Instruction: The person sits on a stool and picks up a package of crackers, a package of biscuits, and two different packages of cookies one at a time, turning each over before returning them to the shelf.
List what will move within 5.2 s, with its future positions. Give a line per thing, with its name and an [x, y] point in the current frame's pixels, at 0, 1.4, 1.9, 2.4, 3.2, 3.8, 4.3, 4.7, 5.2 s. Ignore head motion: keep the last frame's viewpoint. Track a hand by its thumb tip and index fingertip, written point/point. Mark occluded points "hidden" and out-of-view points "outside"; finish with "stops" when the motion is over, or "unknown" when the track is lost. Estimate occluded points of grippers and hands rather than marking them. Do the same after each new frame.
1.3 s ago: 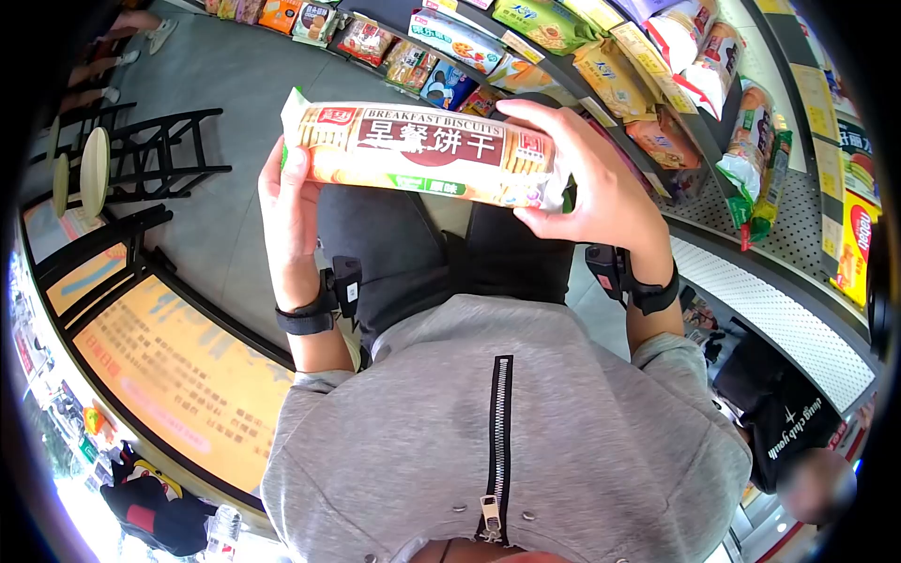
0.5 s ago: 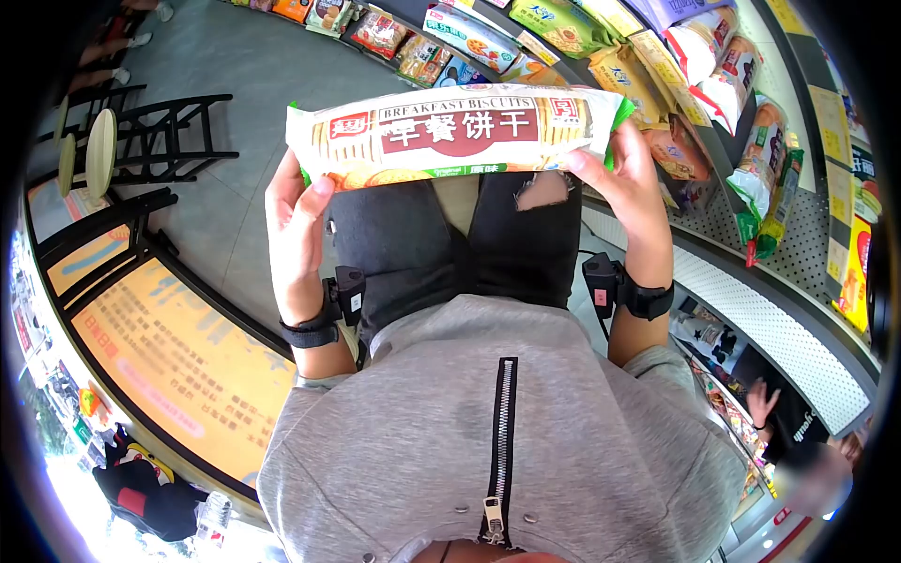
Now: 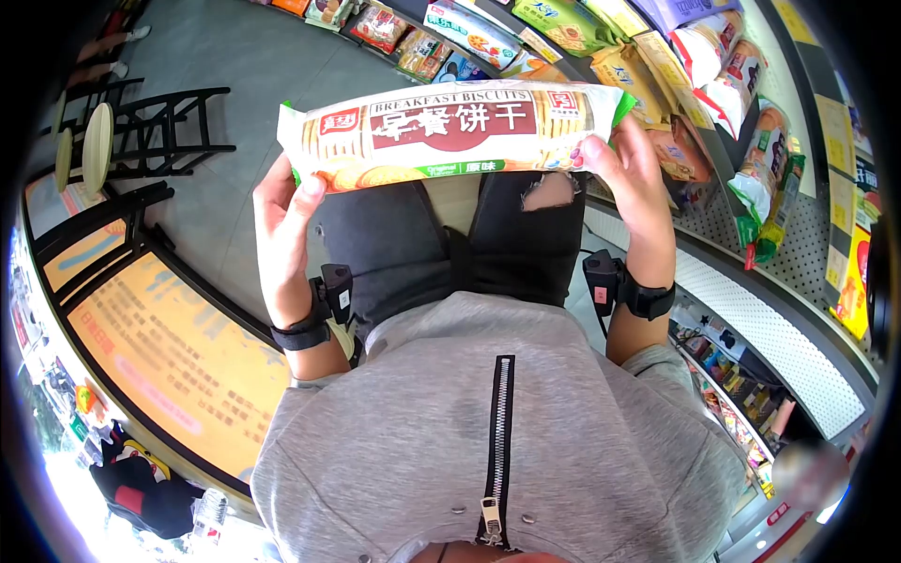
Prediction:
white breakfast biscuits package: [450, 134] [472, 149] [475, 159] [474, 159] [463, 164] [452, 148] [449, 147] [454, 151] [448, 144]
left hand: [312, 182]/[322, 141] [326, 180]/[333, 146] [326, 195]/[334, 156] [330, 195]/[337, 157] [326, 207]/[332, 167] [319, 175]/[291, 127] [350, 186]/[322, 122] [350, 188]/[363, 185] [336, 174]/[333, 145]
right hand: [584, 143]/[580, 98] [601, 144]/[590, 109] [595, 156]/[588, 116] [585, 154]/[582, 120] [575, 156]/[572, 121] [576, 127]/[572, 96] [580, 139]/[591, 83] [584, 149]/[567, 110] [589, 140]/[554, 134]

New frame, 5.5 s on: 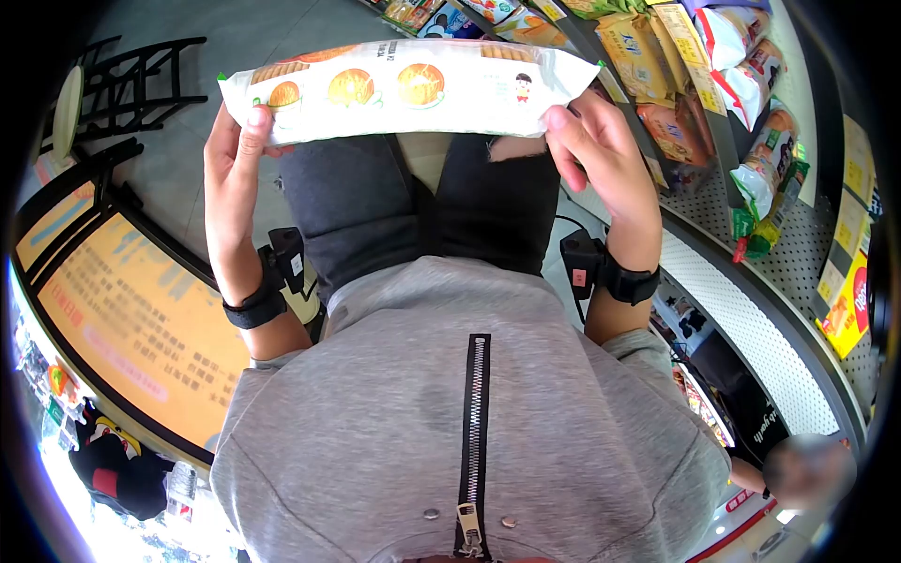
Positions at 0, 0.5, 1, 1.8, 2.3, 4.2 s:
white breakfast biscuits package: [408, 89] [435, 45] [457, 52] [445, 72] [445, 74] [460, 52]
left hand: [262, 109]/[277, 90] [265, 115]/[275, 62] [290, 144]/[279, 74] [275, 136]/[272, 87] [276, 140]/[280, 99] [286, 132]/[278, 66]
right hand: [550, 114]/[525, 88] [600, 81]/[567, 54] [625, 92]/[597, 57] [600, 103]/[585, 53] [602, 100]/[585, 51] [619, 90]/[590, 58]

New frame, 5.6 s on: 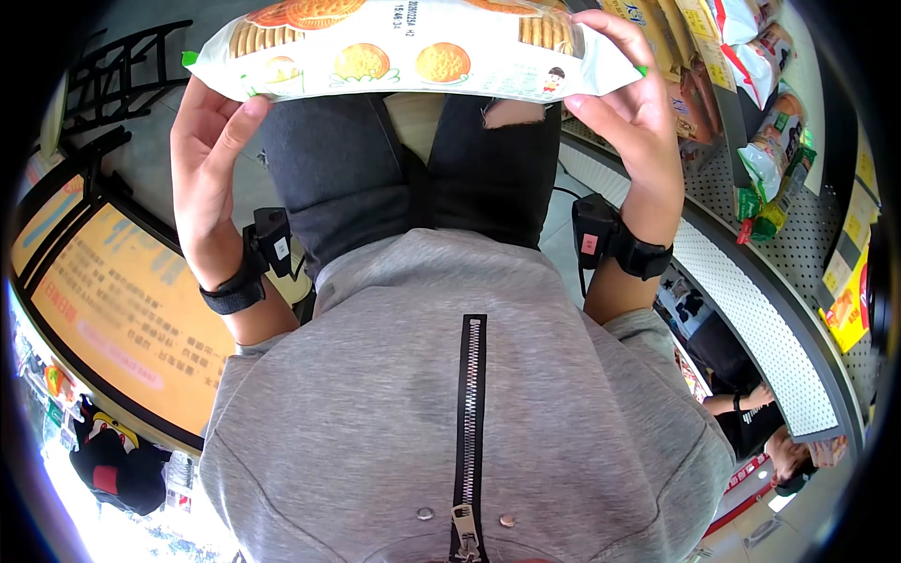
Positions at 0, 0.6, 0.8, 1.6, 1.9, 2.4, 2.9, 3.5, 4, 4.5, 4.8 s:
white breakfast biscuits package: [411, 48] [416, 43] [418, 44] [424, 47] [415, 54] [446, 46] [441, 47] [441, 49] [417, 63] [405, 70] [409, 62]
left hand: [255, 100]/[247, 50] [254, 100]/[252, 50] [254, 99]/[253, 50] [237, 95]/[271, 73] [234, 105]/[271, 74] [287, 123]/[278, 57] [286, 130]/[282, 74] [286, 138]/[282, 81] [227, 144]/[235, 75] [213, 143]/[234, 75] [166, 141]/[197, 77]
right hand: [571, 102]/[579, 15] [570, 88]/[572, 13] [573, 87]/[576, 11] [594, 56]/outside [558, 99]/[569, 18] [566, 105]/[594, 20] [562, 105]/[583, 21] [562, 109]/[583, 22] [559, 123]/[584, 25] [549, 135]/[577, 31] [661, 110]/[648, 71]

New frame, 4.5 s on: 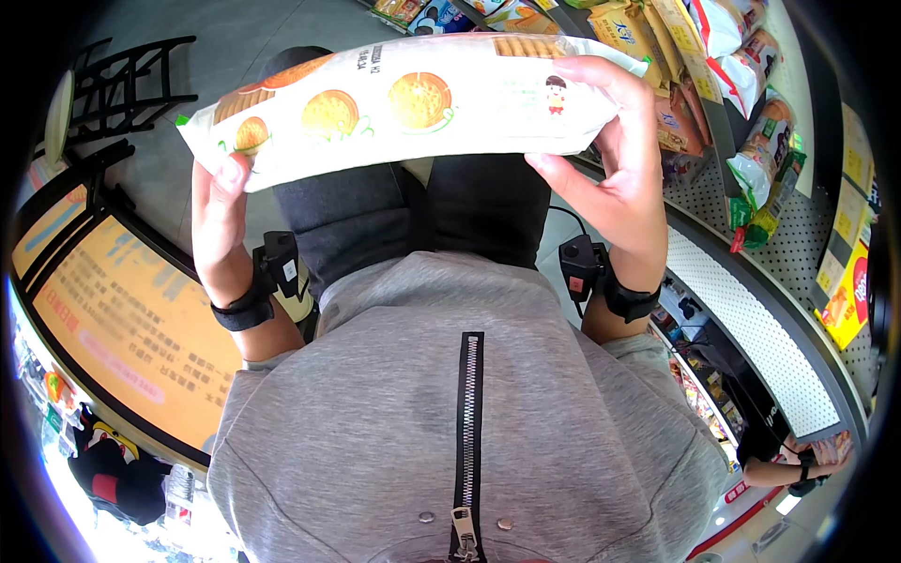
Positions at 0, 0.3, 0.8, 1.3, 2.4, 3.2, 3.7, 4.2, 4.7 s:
white breakfast biscuits package: [408, 103] [410, 91] [395, 93] [391, 95] [383, 86] [408, 81] [470, 71] [777, 199] [768, 131]
left hand: [229, 165]/[245, 99] [183, 160]/[210, 99] [181, 155]/[207, 99] [188, 157]/[214, 96] [189, 145]/[216, 98] [234, 122]/[255, 82] [292, 91]/[277, 39] [348, 47]/[357, 18] [339, 60]/[349, 27]
right hand: [539, 160]/[562, 64] [646, 130]/[634, 92] [549, 256]/[538, 267] [557, 230]/[543, 219] [550, 219]/[548, 223] [586, 73]/[556, 25] [652, 110]/[633, 44] [801, 296]/[819, 293] [759, 147]/[799, 160]

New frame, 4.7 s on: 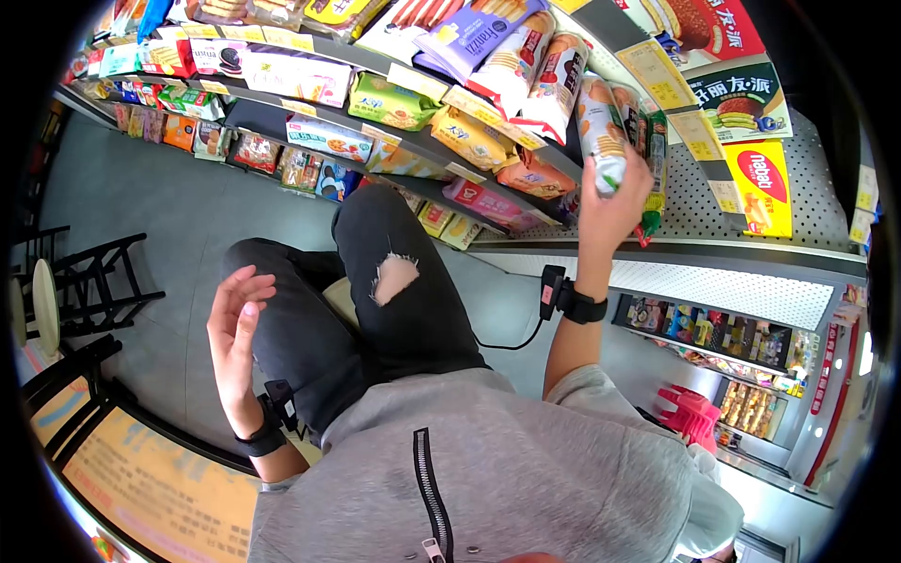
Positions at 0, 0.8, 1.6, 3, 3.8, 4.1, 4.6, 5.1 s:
purple Franzzi cookie package: [476, 31] [473, 22] [458, 144] [243, 319] [224, 300] [222, 297] [235, 300] [274, 296]
left hand: [256, 301]/[255, 268] [240, 331]/[236, 300] [283, 321]/[297, 264] [268, 347]/[257, 303] [188, 343]/[197, 326] [185, 342]/[199, 327] [202, 347]/[204, 329] [238, 341]/[239, 324]
right hand: [582, 161]/[619, 140] [433, 65]/[445, 24] [439, 259]/[452, 246] [355, 305]/[340, 265] [303, 269]/[297, 237] [299, 263]/[294, 230] [316, 257]/[317, 184] [354, 283]/[339, 218]

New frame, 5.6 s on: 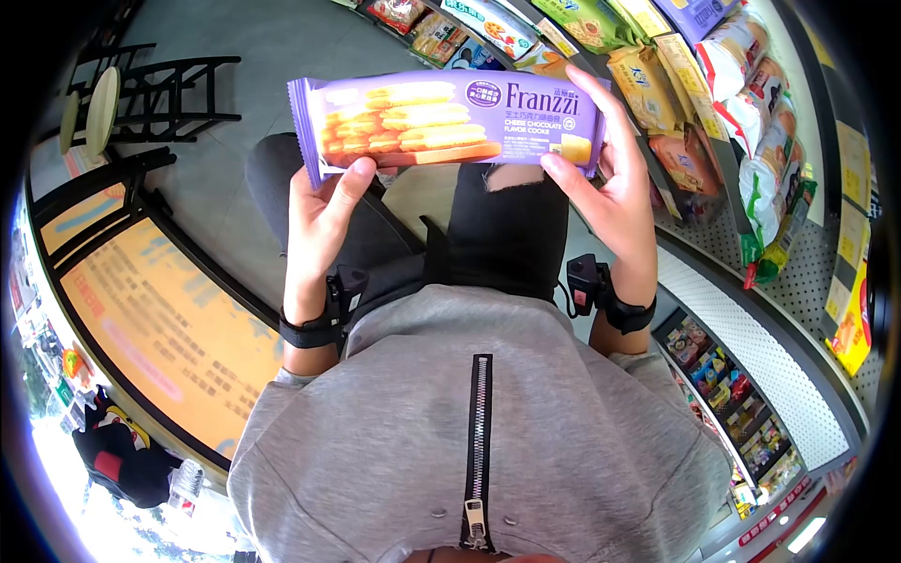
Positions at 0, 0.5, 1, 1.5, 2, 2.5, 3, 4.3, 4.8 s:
purple Franzzi cookie package: [446, 121] [425, 108] [388, 109] [385, 108] [392, 114] [407, 111] [390, 118] [362, 112] [356, 107]
left hand: [365, 162]/[378, 144] [359, 159]/[371, 140] [325, 159]/[337, 141] [330, 160]/[339, 141] [336, 173]/[270, 101] [321, 151]/[314, 163] [301, 147]/[308, 152] [276, 145]/[287, 148] [271, 143]/[283, 147]
right hand: [546, 156]/[573, 77] [527, 133]/[552, 54] [490, 130]/[509, 46] [481, 128]/[503, 43] [505, 150]/[519, 58] [517, 103]/[519, 106] [499, 108]/[509, 124] [469, 100]/[494, 119] [460, 97]/[486, 115]

